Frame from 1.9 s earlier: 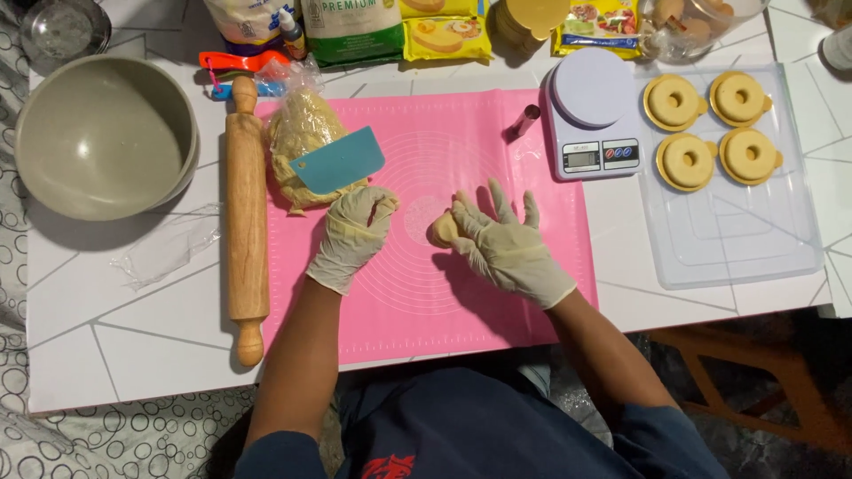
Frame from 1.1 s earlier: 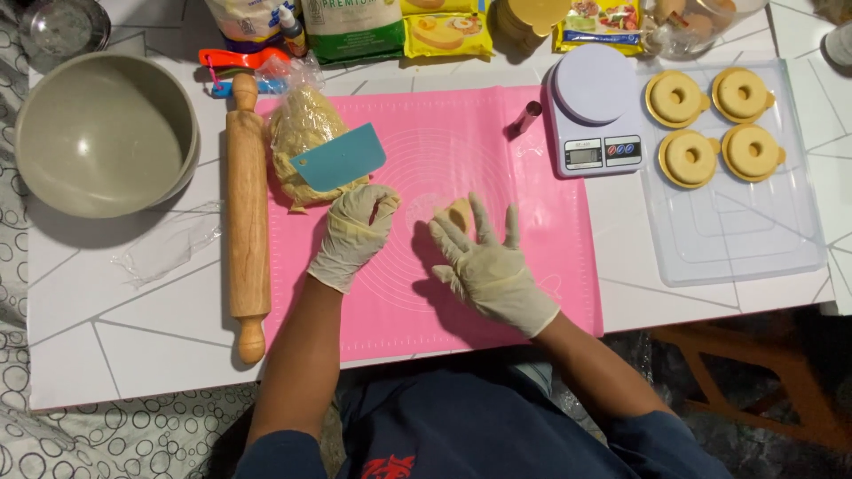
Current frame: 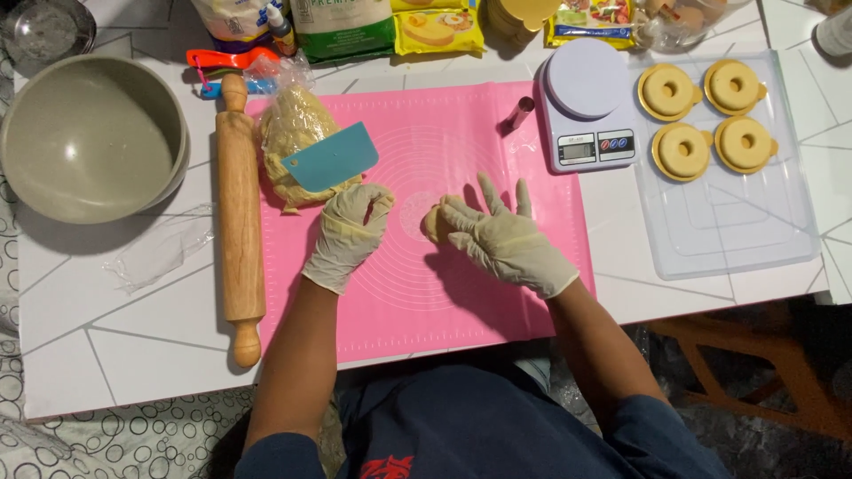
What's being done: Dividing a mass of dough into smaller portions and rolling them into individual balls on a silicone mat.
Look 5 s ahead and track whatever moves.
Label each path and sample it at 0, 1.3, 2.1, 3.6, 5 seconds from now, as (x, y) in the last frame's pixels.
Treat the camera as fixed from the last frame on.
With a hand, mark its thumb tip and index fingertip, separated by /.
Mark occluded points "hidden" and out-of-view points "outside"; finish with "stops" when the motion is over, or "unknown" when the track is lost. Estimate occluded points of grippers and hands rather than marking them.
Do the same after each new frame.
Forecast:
right hand: (454, 241)/(438, 207) (442, 248)/(449, 191) (432, 265)/(442, 207) (423, 237)/(423, 228) (437, 261)/(436, 205)

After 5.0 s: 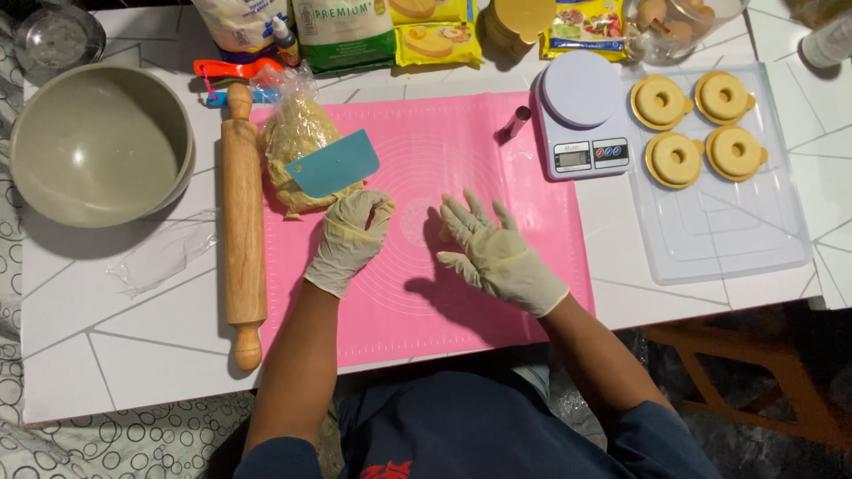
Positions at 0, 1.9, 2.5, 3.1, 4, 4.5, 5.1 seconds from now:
small pale yellow dough piece: (450, 230) (465, 219) stops
right hand: (438, 264)/(437, 210) (503, 195)/(494, 169) (475, 245)/(461, 210) (464, 230)/(445, 205) (442, 242)/(437, 209) (451, 266)/(452, 229) (478, 232)/(459, 205)

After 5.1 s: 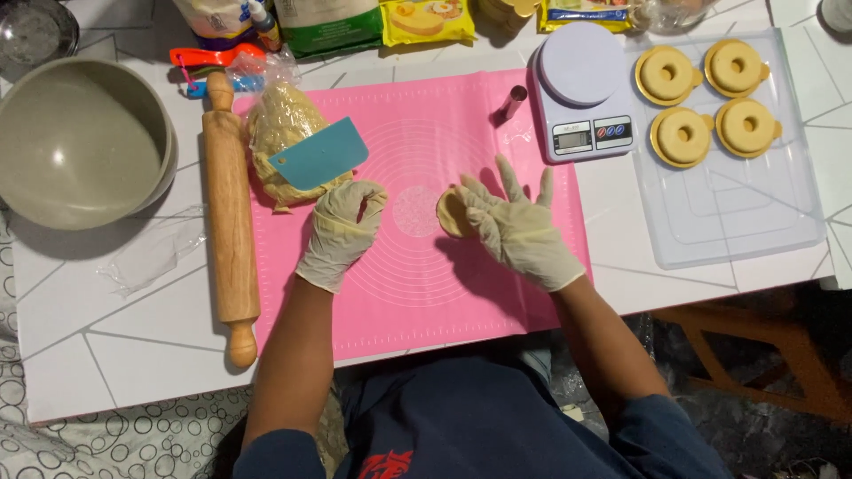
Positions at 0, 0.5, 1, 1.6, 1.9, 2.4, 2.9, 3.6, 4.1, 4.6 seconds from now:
small pale yellow dough piece: (455, 213) (458, 213) (460, 213) (463, 216) (464, 218) (466, 222) (459, 220) (493, 208) (477, 202) (478, 194)
right hand: (473, 221)/(453, 193) (433, 230)/(423, 200) (464, 251)/(448, 219) (462, 223)/(444, 196) (448, 225)/(433, 185) (472, 229)/(462, 227) (461, 223)/(445, 199) (493, 197)/(478, 191) (488, 162)/(464, 163) (511, 144)/(463, 156)

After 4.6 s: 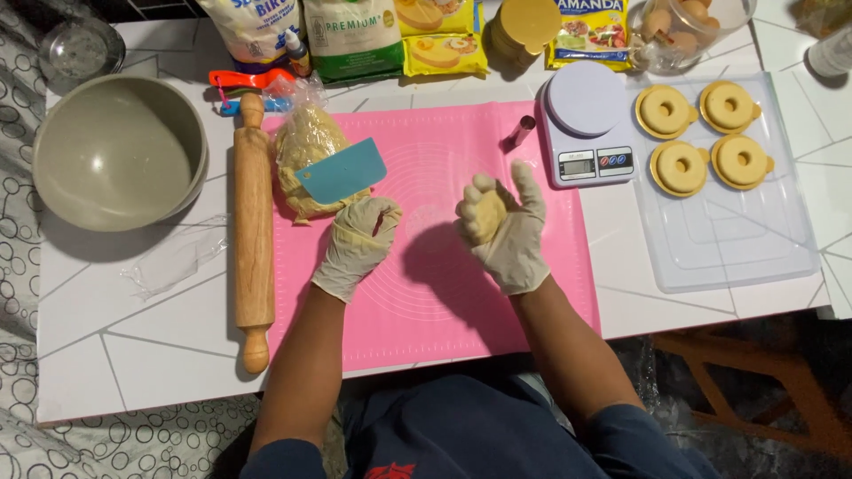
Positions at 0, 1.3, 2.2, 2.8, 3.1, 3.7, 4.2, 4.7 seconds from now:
small pale yellow dough piece: (489, 214) (470, 180) (482, 187) (483, 197) (481, 176) (469, 172) (473, 185) (487, 199)
right hand: (521, 170)/(476, 178) (474, 154)/(448, 154) (487, 150)/(469, 161) (481, 153)/(473, 180) (487, 153)/(460, 148) (483, 156)/(460, 143) (486, 153)/(469, 153) (489, 148)/(479, 179)

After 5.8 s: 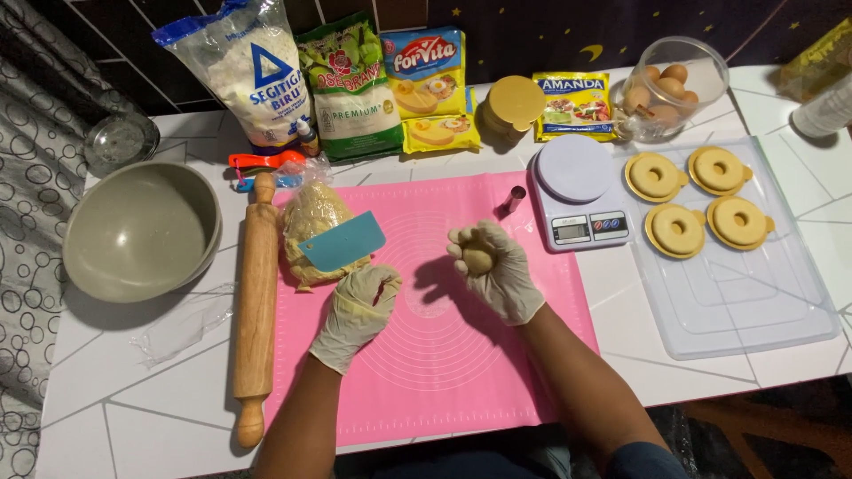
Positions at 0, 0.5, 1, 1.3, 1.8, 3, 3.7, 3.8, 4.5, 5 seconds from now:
small pale yellow dough piece: (477, 258) (479, 243) (462, 246) (482, 266) (487, 251) (481, 242) (480, 252) (472, 264) (481, 256) (477, 236)
right hand: (482, 220)/(463, 228) (490, 222)/(458, 223) (470, 235)/(452, 215) (484, 220)/(472, 243) (496, 219)/(465, 224) (500, 213)/(459, 218) (498, 218)/(457, 221) (490, 220)/(455, 232) (490, 218)/(466, 227) (499, 217)/(468, 213)

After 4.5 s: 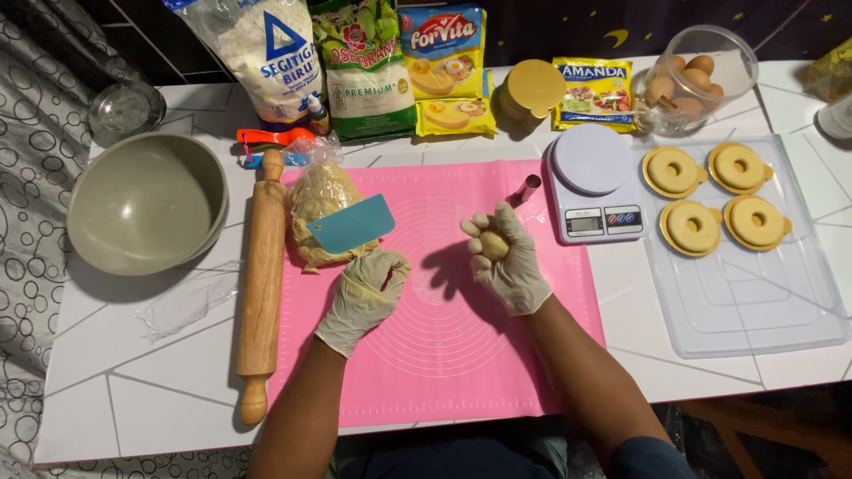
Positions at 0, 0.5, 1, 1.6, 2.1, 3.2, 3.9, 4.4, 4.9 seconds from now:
small pale yellow dough piece: (493, 245) (489, 224) (475, 231) (473, 244) (488, 242) (518, 250) (502, 244) (496, 244) (517, 205)
right hand: (504, 206)/(479, 215) (513, 205)/(481, 200) (491, 219)/(474, 193) (489, 236)/(466, 207) (523, 211)/(483, 209) (531, 193)/(517, 225) (500, 209)/(488, 216) (493, 203)/(479, 217) (542, 183)/(497, 180)

